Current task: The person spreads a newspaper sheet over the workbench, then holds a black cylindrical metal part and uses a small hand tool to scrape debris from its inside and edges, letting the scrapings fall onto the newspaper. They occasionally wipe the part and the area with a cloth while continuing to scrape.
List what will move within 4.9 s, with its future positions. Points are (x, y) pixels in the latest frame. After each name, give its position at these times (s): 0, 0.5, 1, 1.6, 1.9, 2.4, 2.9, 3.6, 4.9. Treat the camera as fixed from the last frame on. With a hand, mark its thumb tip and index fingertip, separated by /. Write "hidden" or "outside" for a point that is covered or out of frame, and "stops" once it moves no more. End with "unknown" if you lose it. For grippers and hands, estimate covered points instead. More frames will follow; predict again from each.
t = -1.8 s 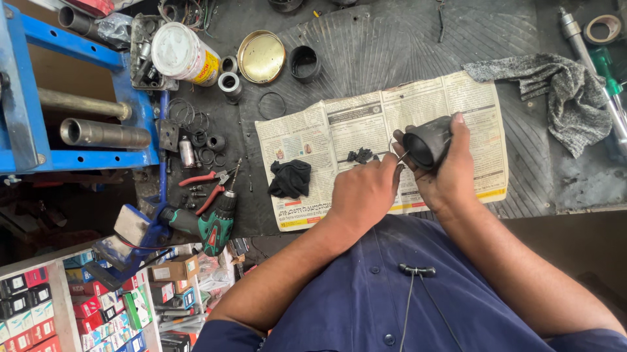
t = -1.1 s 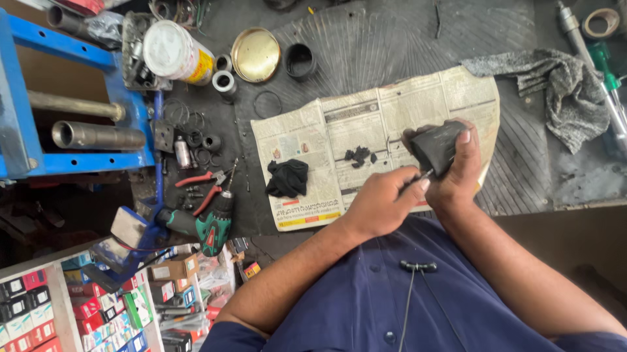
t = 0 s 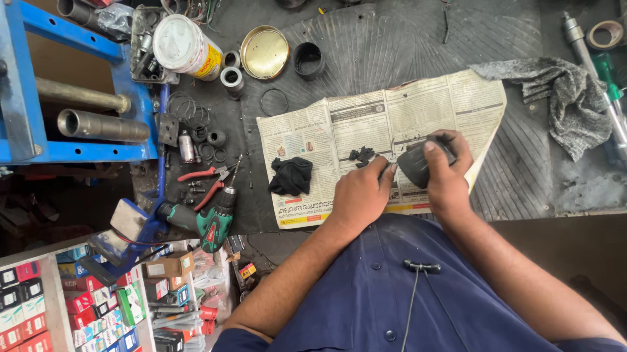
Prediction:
black cylindrical metal part: (421, 162) (430, 156) (461, 146) (465, 127) (436, 133) (442, 138) (449, 138) stops
small metal scraping tool: (386, 171) (406, 171) (398, 187) (334, 175) (337, 175) (344, 178) (355, 177) (340, 170) (314, 167)
left hand: (395, 167)/(387, 170) (405, 178)/(398, 181) (404, 191)/(401, 187) (338, 179)/(334, 168) (339, 178)/(337, 172) (353, 179)/(348, 175) (358, 180)/(328, 188) (325, 198)/(334, 169) (314, 178)/(312, 162)
right hand: (431, 146)/(435, 137) (454, 131)/(443, 129) (486, 122)/(448, 133) (457, 139)/(503, 113) (426, 152)/(450, 118) (428, 151)/(452, 120) (434, 162)/(472, 115) (436, 163)/(468, 121) (454, 158)/(503, 117)

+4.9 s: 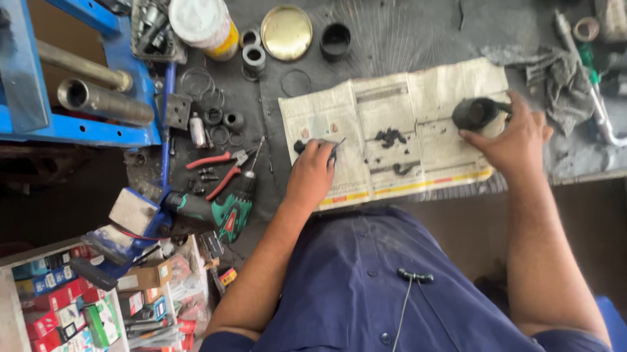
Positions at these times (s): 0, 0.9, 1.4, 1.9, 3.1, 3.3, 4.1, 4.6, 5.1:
black cylindrical metal part: (475, 114) (475, 114) (475, 114) (475, 114) (467, 135) (468, 135) (446, 147) (441, 144) (438, 143)
small metal scraping tool: (334, 151) (334, 152) (330, 152) (326, 156) (349, 147) (383, 148) (435, 132) (447, 138) (442, 130)
grey knitted cloth: (556, 81) (556, 81) (546, 68) (607, 119) (529, 124) stops
left hand: (334, 161)/(332, 145) (333, 164)/(333, 145) (331, 163)/(330, 145) (329, 164)/(326, 147) (350, 159)/(352, 135) (388, 158)/(385, 134) (432, 147)/(437, 130) (454, 147)/(449, 127) (448, 138)/(445, 120)
right hand: (465, 138)/(507, 100) (504, 167)/(512, 158) (547, 103)/(563, 69) (615, 129)/(615, 127) (510, 120)/(462, 121) (489, 120)/(436, 125) (475, 128)/(439, 136) (473, 128)/(431, 127) (469, 127)/(428, 127)

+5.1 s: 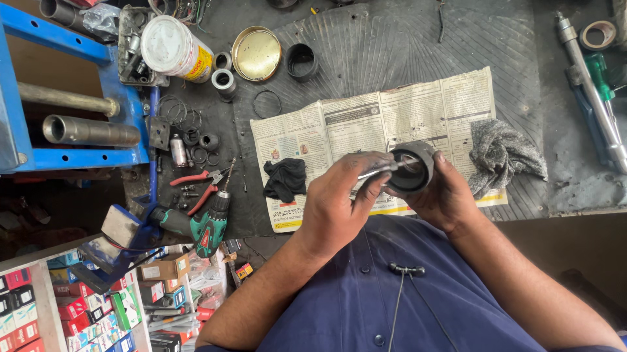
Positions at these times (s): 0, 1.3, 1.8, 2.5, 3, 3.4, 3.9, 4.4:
black cylindrical metal part: (410, 167) (417, 165) (417, 163) (406, 170) (417, 173) (416, 169) (408, 181) (421, 181)
small metal scraping tool: (380, 169) (359, 182) (374, 191) (361, 182) (351, 180) (370, 200) (355, 186) (382, 187)
left hand: (388, 178)/(382, 160) (363, 188)/(360, 179) (374, 199)/(374, 189) (366, 186)/(365, 177) (359, 185)/(356, 168) (378, 207)/(380, 189) (365, 192)/(364, 172) (373, 201)/(378, 181)
right hand: (440, 153)/(403, 148) (447, 170)/(427, 137) (446, 168)/(427, 138) (417, 195)/(422, 151) (435, 184)/(422, 149) (443, 148)/(415, 148) (424, 161)/(407, 159) (435, 149)/(414, 164)

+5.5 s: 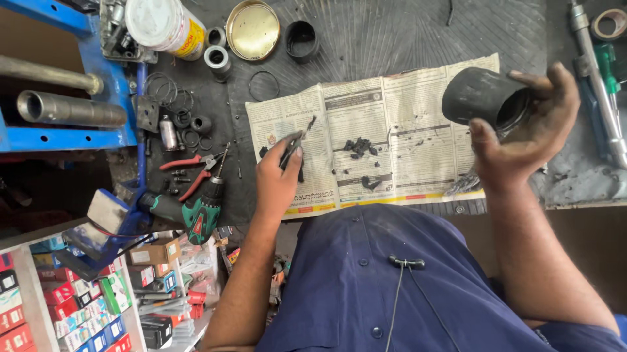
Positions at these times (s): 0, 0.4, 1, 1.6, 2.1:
black cylindrical metal part: (486, 101) (456, 95) (422, 114) stops
small metal scraping tool: (295, 146) (314, 167) (320, 168) (322, 171) (388, 175)
left hand: (300, 149)/(295, 135) (318, 173)/(313, 160) (324, 175)/(320, 158) (337, 170)/(326, 170) (286, 169)/(275, 153)
right hand: (465, 125)/(542, 78) (443, 107)/(486, 76) (436, 141)/(460, 103) (441, 171)/(435, 162) (381, 175)/(371, 170)

